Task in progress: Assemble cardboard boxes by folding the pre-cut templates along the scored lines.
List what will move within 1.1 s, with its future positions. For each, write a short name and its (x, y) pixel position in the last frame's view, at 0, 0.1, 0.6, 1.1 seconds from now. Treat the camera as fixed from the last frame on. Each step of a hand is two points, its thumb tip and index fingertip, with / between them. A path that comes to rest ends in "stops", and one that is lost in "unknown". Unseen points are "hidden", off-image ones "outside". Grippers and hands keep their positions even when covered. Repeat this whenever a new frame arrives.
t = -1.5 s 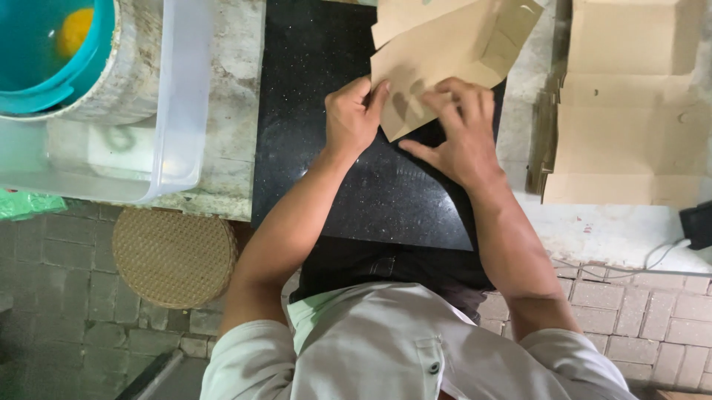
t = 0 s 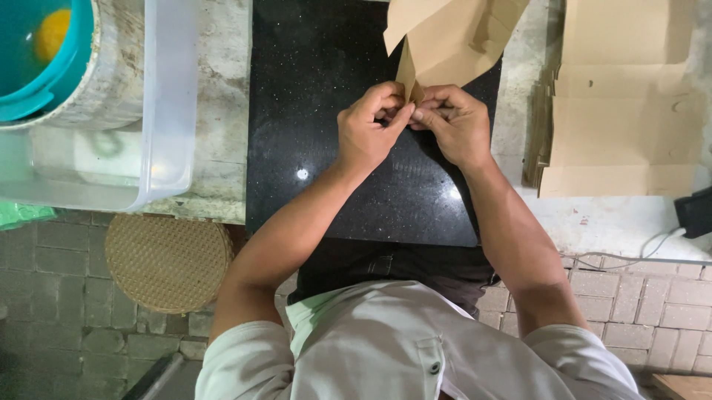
brown cardboard box template: (451, 42) (453, 44) (412, 44) (420, 69)
left hand: (414, 101)/(406, 86) (414, 103)/(412, 93) (369, 90)/(360, 106) (357, 93)/(360, 92)
right hand: (415, 110)/(420, 95) (416, 108)/(421, 94) (436, 111)/(435, 94) (453, 89)/(497, 36)

